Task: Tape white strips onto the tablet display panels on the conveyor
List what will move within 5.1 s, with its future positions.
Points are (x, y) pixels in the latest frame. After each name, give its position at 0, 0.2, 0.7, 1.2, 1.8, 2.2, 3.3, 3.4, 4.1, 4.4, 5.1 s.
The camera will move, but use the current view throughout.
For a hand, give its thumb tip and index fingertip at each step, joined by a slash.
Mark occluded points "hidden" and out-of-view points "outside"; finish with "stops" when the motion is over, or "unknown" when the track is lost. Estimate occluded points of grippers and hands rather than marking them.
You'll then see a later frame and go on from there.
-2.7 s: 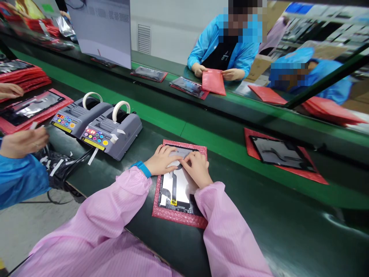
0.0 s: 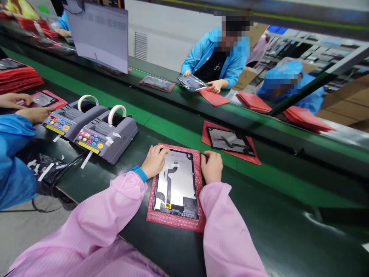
tablet display panel: (230, 142) (230, 142) (218, 137) (175, 152) (187, 170) (184, 176) (175, 181) stops
red bubble-wrap sleeve: (230, 144) (230, 144) (218, 142) (182, 163) (182, 190) (178, 188) stops
white tape strip: hidden hidden hidden hidden hidden hidden (45, 141) (42, 134) (164, 167) (176, 159) (165, 173)
left hand: (163, 158)/(170, 151) (159, 151)/(165, 147) (169, 152)/(173, 148) (167, 152)/(165, 142) (169, 167)/(170, 152) (158, 170)/(156, 160) (53, 146)/(50, 146) (56, 139)/(47, 139) (156, 167)/(168, 168) (157, 163)/(167, 156) (166, 178)/(170, 157)
right hand: (203, 155)/(204, 153) (220, 152)/(219, 146) (221, 140)/(221, 135) (190, 154)/(190, 149) (198, 159)/(196, 161) (197, 166)/(195, 165) (204, 175)/(204, 171) (204, 175)/(204, 171) (169, 167)/(168, 165) (173, 162)/(174, 167) (164, 173)/(165, 175)

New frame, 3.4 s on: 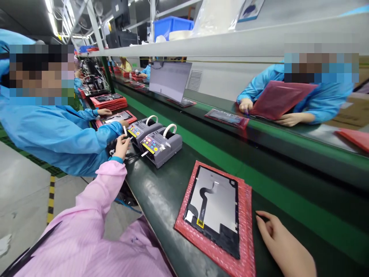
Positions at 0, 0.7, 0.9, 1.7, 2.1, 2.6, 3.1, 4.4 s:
white tape strip: (126, 133) (206, 180) (219, 179) (204, 192) (211, 181) (211, 177) (215, 184) (217, 187)
left hand: (131, 138)/(127, 137) (198, 178)/(210, 182) (198, 178)/(209, 175) (204, 197)/(212, 178) (205, 198)/(211, 176) (202, 185)/(208, 173) (208, 199)/(217, 195) (206, 198)/(217, 194)
right hand: (257, 218)/(258, 215) (211, 181)/(210, 181) (216, 182)/(216, 187) (202, 192)/(203, 195) (205, 184)/(214, 175) (219, 178)/(218, 182) (219, 182)/(220, 191) (238, 192)/(242, 192)

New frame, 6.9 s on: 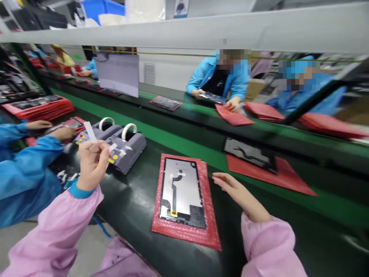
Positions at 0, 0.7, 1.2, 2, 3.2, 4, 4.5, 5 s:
tablet display panel: (250, 155) (250, 155) (220, 142) (201, 141) (189, 178) (216, 171) (184, 184) (183, 186)
red bubble-wrap sleeve: (266, 171) (266, 171) (235, 155) (214, 153) (165, 183) (180, 191) (183, 196) (183, 196)
white tape strip: (91, 132) (164, 150) (165, 149) (167, 149) (168, 152) (157, 145) (162, 148) (186, 164)
white tape strip: hidden hidden (163, 151) (163, 152) hidden hidden (159, 149) (176, 156)
left hand: (108, 150)/(101, 143) (170, 164)/(169, 156) (170, 164)/(169, 154) (172, 166)/(171, 155) (180, 192)/(171, 160) (171, 164)/(162, 153) (165, 162)/(166, 153) (172, 172)/(183, 172)
right hand: (216, 179)/(213, 175) (255, 180)/(255, 173) (250, 163)/(247, 161) (236, 159)/(236, 158) (204, 181)/(210, 179) (241, 179)/(245, 180) (199, 187)/(204, 186) (181, 167)/(183, 170)

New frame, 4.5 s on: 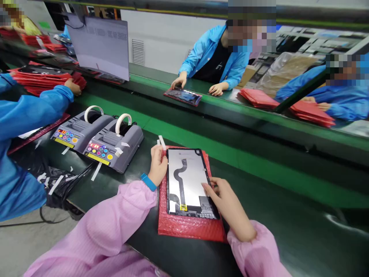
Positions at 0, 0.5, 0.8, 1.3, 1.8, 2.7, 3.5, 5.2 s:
white tape strip: (162, 142) (201, 163) (250, 162) (199, 161) (209, 161) (193, 168) (175, 169) (171, 158)
white tape strip: (159, 143) (178, 151) (169, 145) (163, 145) (169, 148) (165, 148) (163, 148) hidden
left hand: (166, 157)/(166, 148) (174, 169)/(187, 168) (172, 161)/(179, 155) (169, 160)/(172, 152) (176, 166)/(178, 157) (174, 167)/(176, 155) (171, 171)/(175, 151) (170, 171)/(174, 160)
right hand: (203, 183)/(206, 180) (188, 166)/(188, 168) (204, 162)/(205, 167) (187, 166)/(188, 171) (188, 164)/(190, 169) (178, 176)/(183, 178) (178, 175)/(179, 178) (190, 154)/(185, 155)

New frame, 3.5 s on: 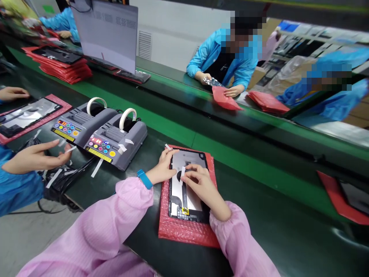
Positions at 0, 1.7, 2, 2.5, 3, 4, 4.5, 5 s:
white tape strip: (183, 172) (181, 162) (180, 163) stops
white tape strip: (167, 147) hidden hidden hidden hidden hidden hidden (208, 160)
left hand: (174, 172)/(179, 151) (174, 172)/(180, 161) (176, 173)/(186, 161) (185, 180)/(190, 162) (186, 176)/(190, 163) (182, 174)/(191, 164) (182, 174)/(190, 164) (185, 169)/(190, 168)
right hand: (182, 176)/(182, 180) (197, 155)/(190, 157) (191, 160)/(192, 164) (195, 163)/(197, 170) (190, 163)/(192, 171) (205, 171)/(202, 169) (189, 169)/(189, 170) (215, 164)/(215, 164)

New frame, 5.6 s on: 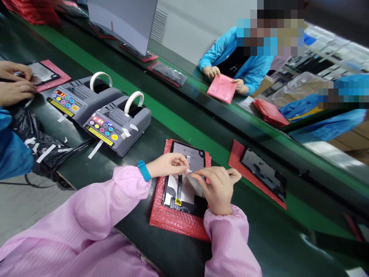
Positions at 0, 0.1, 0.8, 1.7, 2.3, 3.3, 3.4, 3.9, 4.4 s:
tablet display panel: (185, 179) (185, 179) (185, 179) (185, 179) (185, 179) (190, 185) (194, 186) (213, 183) (277, 166)
red bubble-wrap sleeve: (182, 189) (182, 189) (182, 189) (182, 189) (182, 189) (187, 188) (190, 190) (208, 193) (267, 172)
white tape strip: (188, 158) (188, 158) (188, 158) hidden hidden (216, 169) (224, 175) (247, 174) (321, 159)
white tape strip: (189, 171) (187, 170) (201, 162) (189, 159) (188, 160) hidden hidden hidden hidden
left hand: (192, 171)/(187, 168) (189, 165)/(185, 164) (184, 164)/(187, 163) (182, 174)/(192, 158) (182, 172)/(189, 160) (178, 165)/(182, 156) (177, 163)/(181, 154) (191, 162)/(189, 149) (197, 167)/(200, 162)
right hand: (193, 173)/(196, 173) (194, 176)/(196, 173) (204, 161)/(202, 164) (189, 158)/(190, 164) (188, 159)/(190, 163) (211, 181)/(198, 184) (219, 185)/(197, 185) (227, 188)/(218, 175) (281, 176)/(273, 175)

